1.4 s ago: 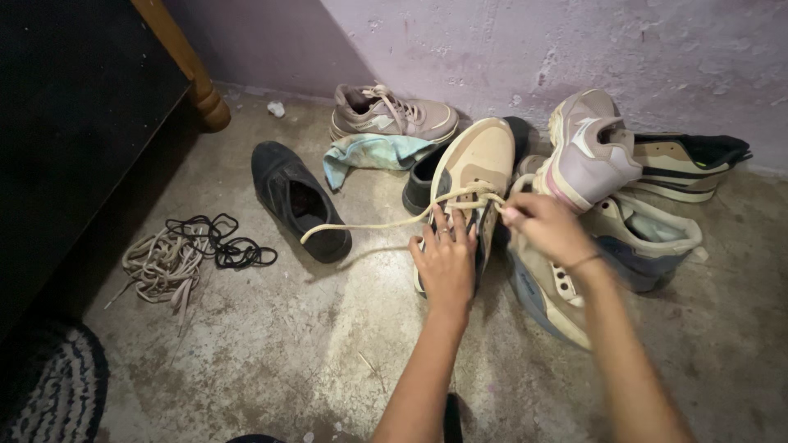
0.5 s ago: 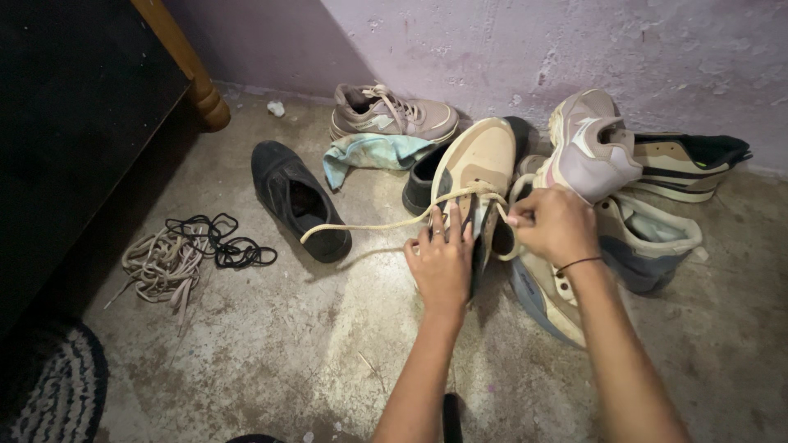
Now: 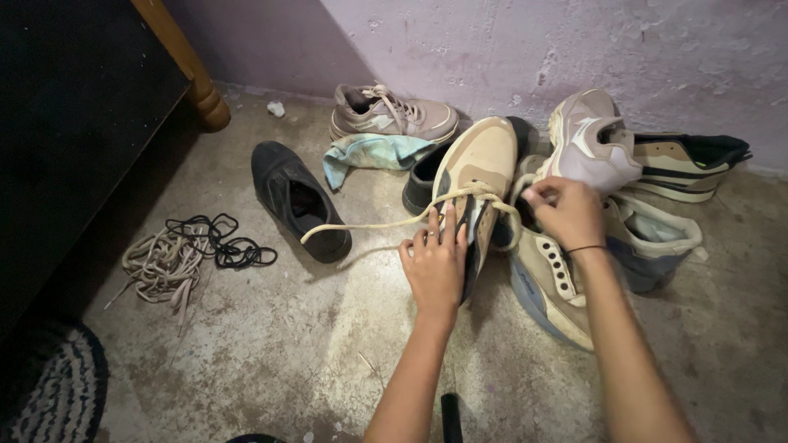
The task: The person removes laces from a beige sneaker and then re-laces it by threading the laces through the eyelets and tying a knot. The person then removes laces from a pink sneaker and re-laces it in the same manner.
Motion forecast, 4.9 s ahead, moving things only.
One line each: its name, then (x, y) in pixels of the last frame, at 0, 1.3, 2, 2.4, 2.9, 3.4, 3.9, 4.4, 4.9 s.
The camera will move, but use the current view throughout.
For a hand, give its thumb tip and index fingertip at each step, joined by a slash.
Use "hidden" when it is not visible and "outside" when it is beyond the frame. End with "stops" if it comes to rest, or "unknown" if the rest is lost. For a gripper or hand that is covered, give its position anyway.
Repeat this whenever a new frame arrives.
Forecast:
beige shoelace: (486, 197) (453, 195) (498, 189) (516, 183) (532, 184) (492, 192) (529, 183) (492, 191) (525, 180)
right hand: (527, 194)/(531, 196) (463, 200)/(466, 186) (548, 119)/(549, 113) (461, 190)/(471, 184) (466, 184)/(477, 179) (501, 168)/(490, 181) (460, 187)/(474, 184) (513, 163)/(506, 182) (458, 183)/(469, 182)

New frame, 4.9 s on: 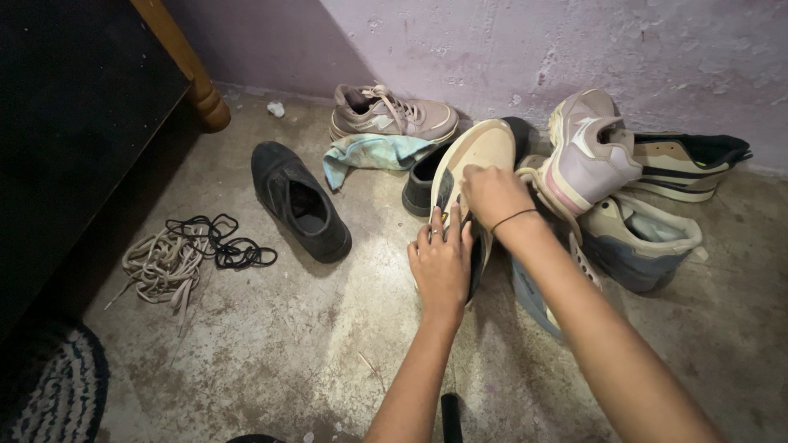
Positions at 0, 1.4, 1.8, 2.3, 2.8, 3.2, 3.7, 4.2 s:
beige shoelace: (527, 180) (532, 173) (539, 180) (506, 186) (538, 183) (491, 204) (502, 192) (492, 192)
right hand: (459, 183)/(471, 182) (470, 190)/(481, 186) (478, 177)/(483, 193) (538, 162)/(570, 124) (477, 188)/(481, 180) (477, 186)/(491, 187) (527, 172)/(524, 138) (499, 184)/(501, 198)

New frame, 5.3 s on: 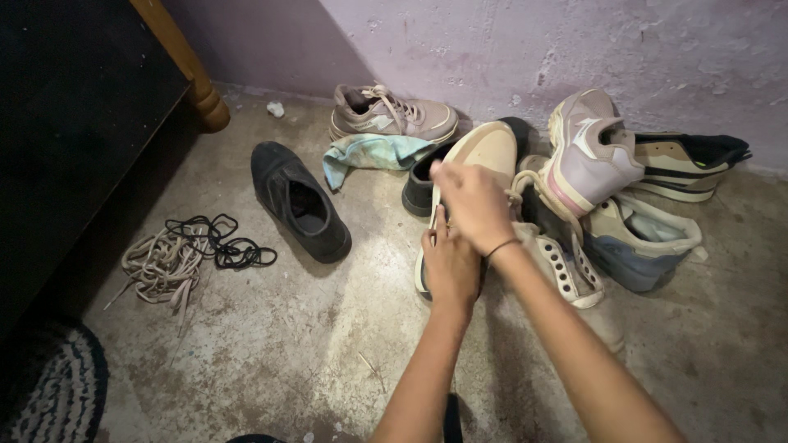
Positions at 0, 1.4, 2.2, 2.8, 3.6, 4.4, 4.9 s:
beige sneaker with black stripes: (478, 166) (479, 171) (478, 191) (476, 187) (476, 187) (475, 204) (470, 191)
beige shoelace: (522, 187) (531, 198) (510, 195) (513, 197) (516, 200) (481, 204) (516, 204)
left hand: (469, 251)/(466, 242) (466, 253)/(466, 218) (492, 201)/(477, 171) (483, 218)/(484, 212) (483, 211)/(478, 213) (451, 178)/(470, 185) (520, 201)/(484, 187)
right hand: (444, 169)/(449, 180) (429, 194)/(435, 211) (511, 198)/(525, 183) (503, 228)/(523, 202) (507, 221)/(518, 209) (502, 227)/(517, 216) (506, 235)/(510, 232)

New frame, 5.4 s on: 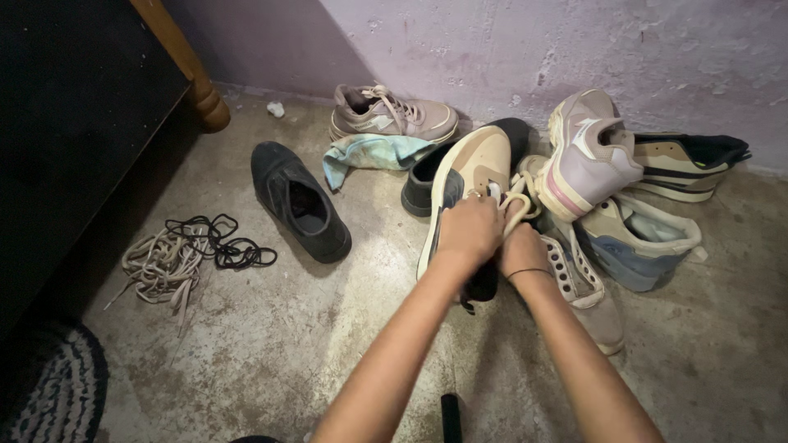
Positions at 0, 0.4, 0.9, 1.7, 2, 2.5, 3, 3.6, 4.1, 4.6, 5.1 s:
beige sneaker with black stripes: (468, 194) (471, 210) (471, 210) (470, 185) (472, 207) (468, 207) (469, 212) (475, 216) (470, 209) (465, 197) (472, 212)
beige shoelace: (515, 204) (479, 212) (488, 210) (504, 193) (483, 197) (477, 207) (469, 209) (463, 182) (488, 197) (490, 197) (481, 198)
left hand: (506, 205)/(489, 214) (451, 191)/(462, 196) (461, 177)/(474, 193) (485, 184)/(468, 190) (476, 219)/(462, 200) (483, 210)/(471, 219) (441, 217)/(448, 222) (463, 165)/(466, 184) (473, 175)/(473, 191) (486, 185)/(490, 200) (480, 213)/(460, 197)
right hand: (500, 228)/(509, 230) (502, 231)/(518, 213) (501, 232)/(517, 213) (500, 231)/(517, 215) (501, 233)/(515, 215) stops

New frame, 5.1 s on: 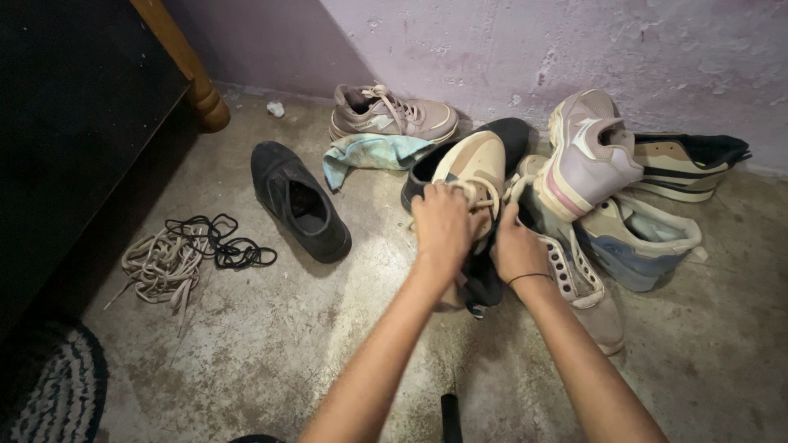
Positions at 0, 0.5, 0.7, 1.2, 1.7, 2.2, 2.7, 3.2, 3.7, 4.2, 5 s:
beige shoelace: (480, 197) (482, 217) (480, 217) (504, 201) (487, 196) (489, 197) (523, 205) (495, 186) (318, 181) (234, 233) (251, 250)
left hand: (479, 212)/(459, 196) (477, 242)/(474, 232) (479, 233)/(479, 222) (501, 196)/(499, 199) (457, 184)/(468, 193) (466, 185)/(477, 195) (525, 225)/(528, 221) (476, 188)/(468, 187) (294, 152)/(309, 163) (228, 225)/(203, 230) (390, 149)/(366, 99)
right hand: (501, 240)/(514, 220) (498, 240)/(513, 220) (499, 239)/(512, 221) (500, 236)/(503, 215) (502, 238)/(512, 218) (498, 220)/(509, 220) (510, 223)/(517, 222) (506, 221)/(517, 220) (447, 211)/(450, 201) (434, 252)/(433, 246) (456, 234)/(457, 206)

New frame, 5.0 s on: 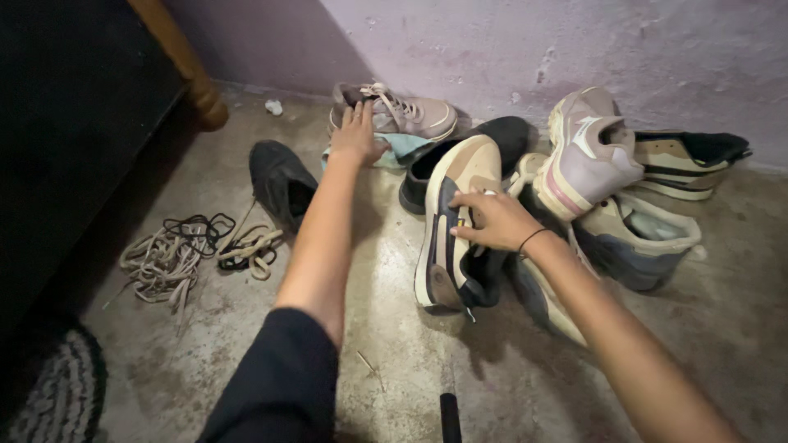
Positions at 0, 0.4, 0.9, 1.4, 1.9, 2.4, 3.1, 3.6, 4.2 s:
beige sneaker with black stripes: (461, 221) (461, 223) (463, 224) (463, 224) (467, 221) (576, 78) (546, 124) stops
pink laced sneaker: (394, 116) (400, 116) (394, 145) (387, 186) (393, 223) (427, 217) (443, 223) (441, 227) (443, 230)
pink shoelace: (390, 102) (401, 108) (399, 139) (382, 182) (383, 215) (427, 214) (458, 225) (448, 226) (464, 235)
left hand: (391, 148)/(367, 98) (407, 132)/(378, 89) (390, 147)/(385, 144) (378, 194)/(374, 206) (370, 242)/(365, 245) (430, 246)/(426, 249) (444, 258)/(442, 234) (439, 257)/(433, 211) (445, 258)/(440, 235)
right hand: (457, 234)/(458, 206) (457, 235)/(457, 201) (460, 238)/(462, 202) (458, 238)/(460, 208) (443, 239)/(493, 199) (512, 115)/(548, 66) (460, 249)/(462, 216) (462, 247)/(460, 223) (525, 213)/(509, 226)

